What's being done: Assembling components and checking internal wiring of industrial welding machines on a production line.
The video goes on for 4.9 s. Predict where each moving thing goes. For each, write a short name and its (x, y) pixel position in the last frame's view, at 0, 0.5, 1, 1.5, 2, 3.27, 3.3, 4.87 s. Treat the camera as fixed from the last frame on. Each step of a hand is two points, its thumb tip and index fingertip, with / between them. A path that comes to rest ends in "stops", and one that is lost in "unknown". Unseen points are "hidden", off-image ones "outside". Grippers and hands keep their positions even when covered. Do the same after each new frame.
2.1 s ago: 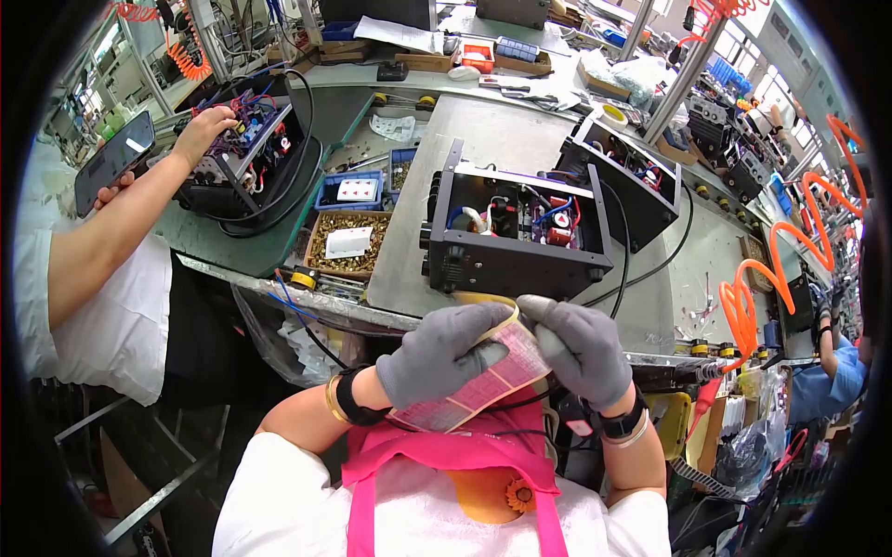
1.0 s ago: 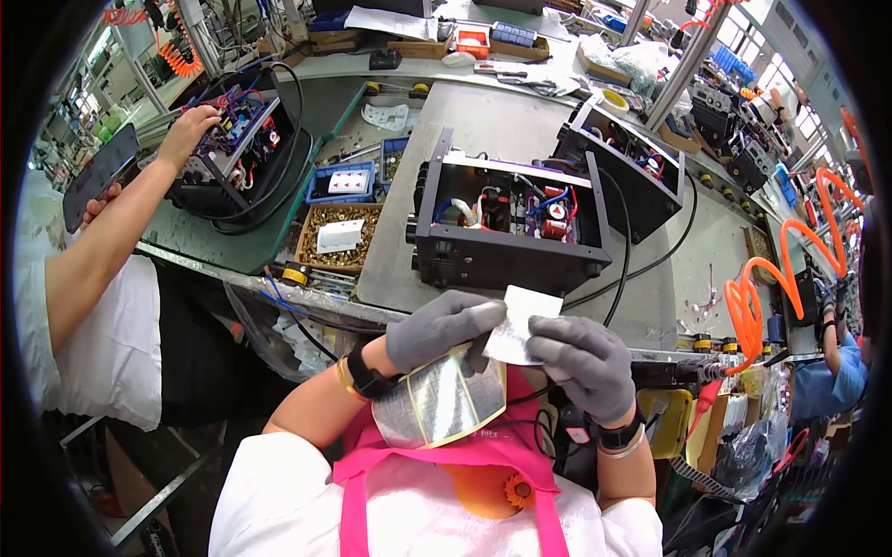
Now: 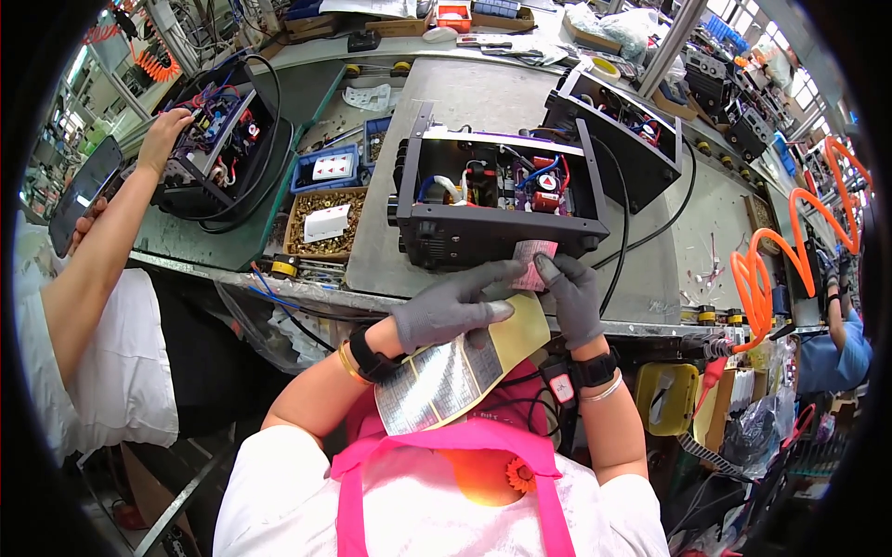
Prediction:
yellow sheet of silver labels: (460, 366) (464, 361) (451, 374) (445, 399) (493, 335) (454, 368) (449, 374) (486, 334)
small silver label: (532, 265) (529, 266) (530, 245) stops
small silver label: hidden hidden hidden hidden (497, 339) (639, 242) (637, 245) (647, 160)
left hand: (513, 310)/(516, 269) (515, 295)/(515, 248) (501, 332)/(510, 316) (491, 373)/(514, 336) (481, 352)/(495, 310) (470, 311)/(489, 291) (481, 304)/(495, 307) (469, 281)/(476, 281)
right hand: (540, 264)/(533, 264) (539, 260)/(532, 262) (547, 272)/(536, 269) (502, 348)/(500, 339) (521, 327)/(524, 285) (645, 261)/(640, 247) (642, 267)/(639, 250) (659, 161)/(648, 151)

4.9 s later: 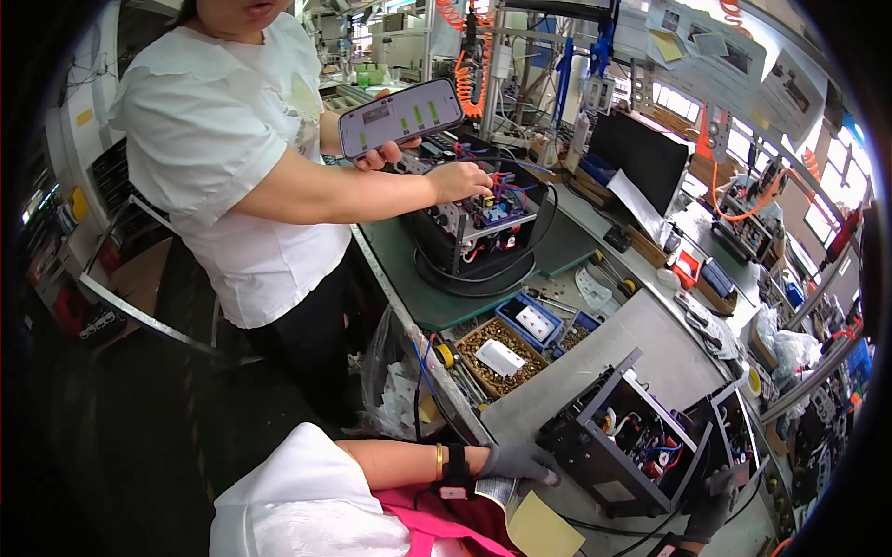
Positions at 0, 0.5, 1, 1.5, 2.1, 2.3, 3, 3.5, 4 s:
yellow sheet of silver labels: (527, 519) (527, 515) (525, 518) (525, 519) (525, 518) (525, 518) (523, 519) (523, 519) (568, 508)
small silver label: (725, 478) (738, 477) (712, 473) (706, 485) (706, 485) (707, 484) (706, 485) (717, 479) (717, 479)
left hand: (555, 481)/(555, 483) (550, 478)/(551, 478) (540, 476)/(541, 482) (539, 473)/(540, 481) (538, 473)/(538, 481) (538, 473)/(538, 481) (537, 474)/(536, 481) (535, 474)/(537, 481) (554, 478)/(568, 475)
right hand: (731, 482)/(730, 471) (734, 480)/(735, 466) (707, 477)/(705, 472) (707, 487)/(703, 484) (708, 486)/(703, 484) (708, 486)/(703, 484) (712, 480)/(702, 485) (696, 484)/(690, 484) outside

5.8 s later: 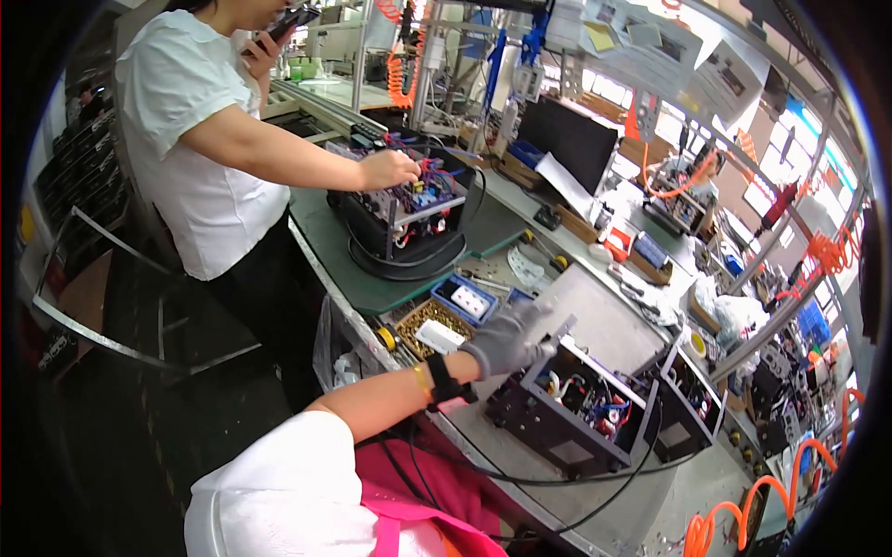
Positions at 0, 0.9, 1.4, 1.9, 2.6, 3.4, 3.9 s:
open black welding machine: (571, 404) (574, 437) (585, 444) (578, 452) (555, 469) (583, 452) (612, 447)
open black welding machine: (686, 401) (676, 399) (674, 395) (624, 366) stops
left hand: (551, 350)/(548, 311) (498, 426)/(515, 374) (499, 431)/(522, 387) (488, 454)/(507, 409) (457, 452)/(479, 417) (493, 485)/(506, 452) (539, 318)/(545, 305)
right hand: outside (711, 419)/(711, 426) (696, 438)/(703, 428) (640, 469)/(642, 456) outside/(628, 530) (634, 503)/(664, 476) (536, 504)/(612, 494)

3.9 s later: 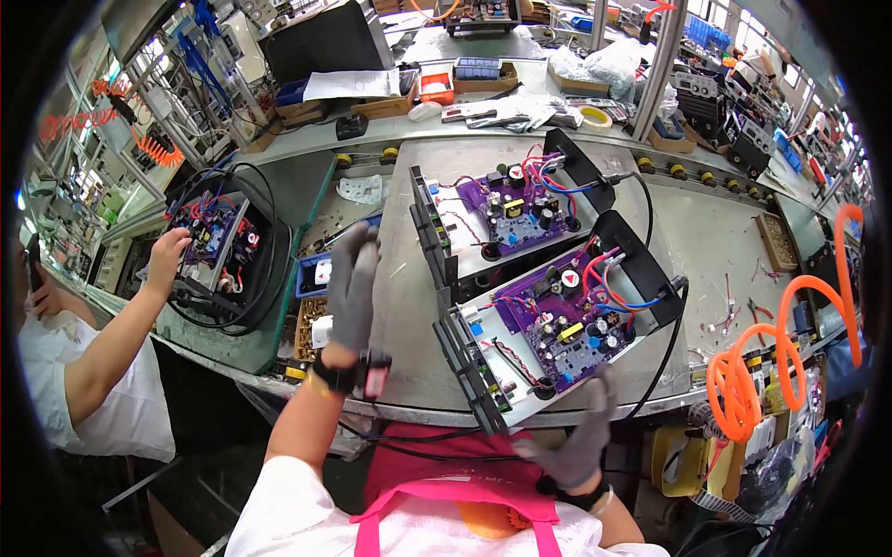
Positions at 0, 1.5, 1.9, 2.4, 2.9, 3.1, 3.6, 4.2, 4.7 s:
open black welding machine: (557, 323) (589, 260) (588, 257) stops
open black welding machine: (509, 209) (443, 257) (449, 252) stops
white ZX7-315 front panel decal: hidden hidden hidden hidden hidden hidden hidden (521, 442) (479, 404)
left hand: (367, 256)/(369, 233) (420, 346)/(390, 303) (442, 369)/(418, 344) (477, 346)/(501, 337) (484, 315)/(491, 320) (481, 317)/(485, 318) (434, 321)/(444, 320) (502, 507)/(532, 465) (467, 414)/(485, 422)
right hand: (519, 440)/(597, 378) (624, 343)/(679, 307) (634, 311)/(668, 283) (602, 313)/(640, 280) (641, 410)/(680, 377) (793, 430)/(806, 418) (781, 426)/(784, 422) (543, 492)/(544, 472) (494, 450)/(495, 423)

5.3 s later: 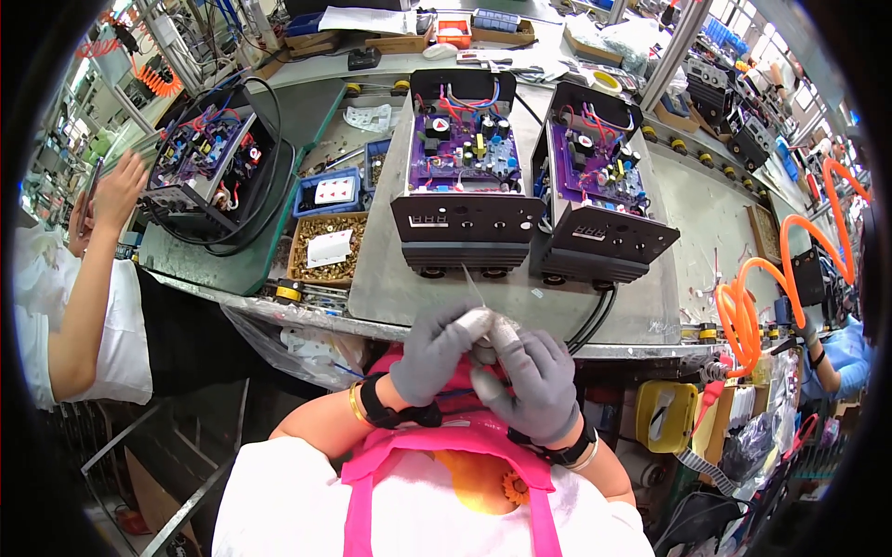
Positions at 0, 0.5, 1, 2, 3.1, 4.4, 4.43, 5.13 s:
white ZX7-315 front panel decal: (477, 295) (461, 289) (454, 288) (458, 290) (473, 279) (464, 282) (464, 283) (480, 280)
left hand: (476, 309)/(488, 334) (456, 303)/(484, 313) (445, 298)/(472, 308) (457, 304)/(472, 318) (475, 296)/(492, 305) (477, 312)/(488, 310) (476, 312)/(488, 309) (337, 299)/(355, 284)
right hand: (495, 363)/(495, 323) (482, 346)/(480, 297) (479, 346)/(471, 295) (482, 337)/(478, 282) (499, 336)/(494, 271) (485, 324)/(485, 267) (483, 325)/(485, 267) (568, 279)/(547, 264)

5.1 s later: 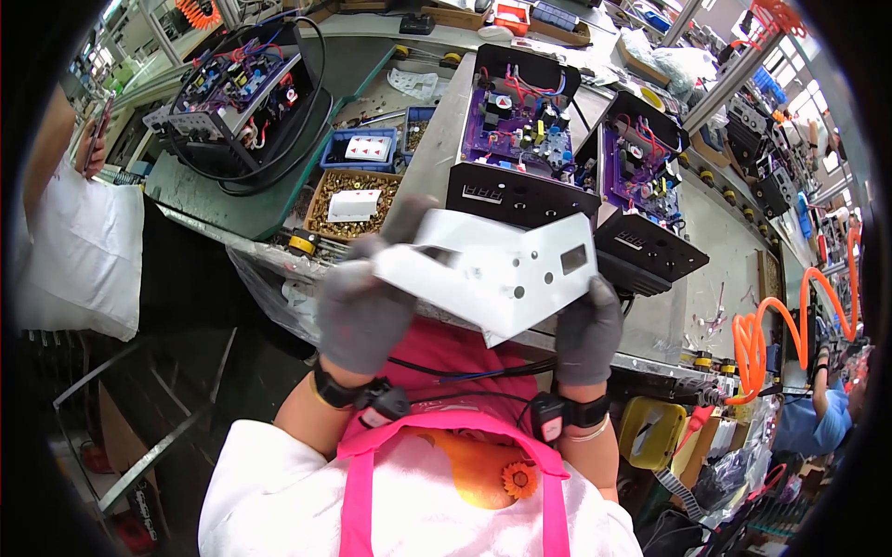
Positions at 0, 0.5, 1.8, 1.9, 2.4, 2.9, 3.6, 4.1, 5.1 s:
white ZX7-315 front panel decal: (523, 265) (512, 292) (516, 213) (515, 213) (456, 194) (446, 188) (447, 188) (449, 187) (442, 183)
white decal backing paper: (443, 290) (450, 403) (361, 246) stops
left hand: (375, 257)/(398, 244) (495, 327)/(489, 305) (450, 205)/(457, 189) (453, 204)/(458, 191) (390, 184)/(396, 169) (377, 181)/(390, 169) (381, 179)/(392, 173) (382, 178)/(388, 176) (383, 168)/(367, 177)
right hand: (599, 280)/(580, 262) (508, 351)/(501, 331) (576, 238)/(564, 236) (577, 236)/(565, 234) (515, 226)/(511, 224) (506, 215)/(504, 212) (508, 210)/(505, 210) (507, 212)/(505, 209) (502, 203)/(498, 204)

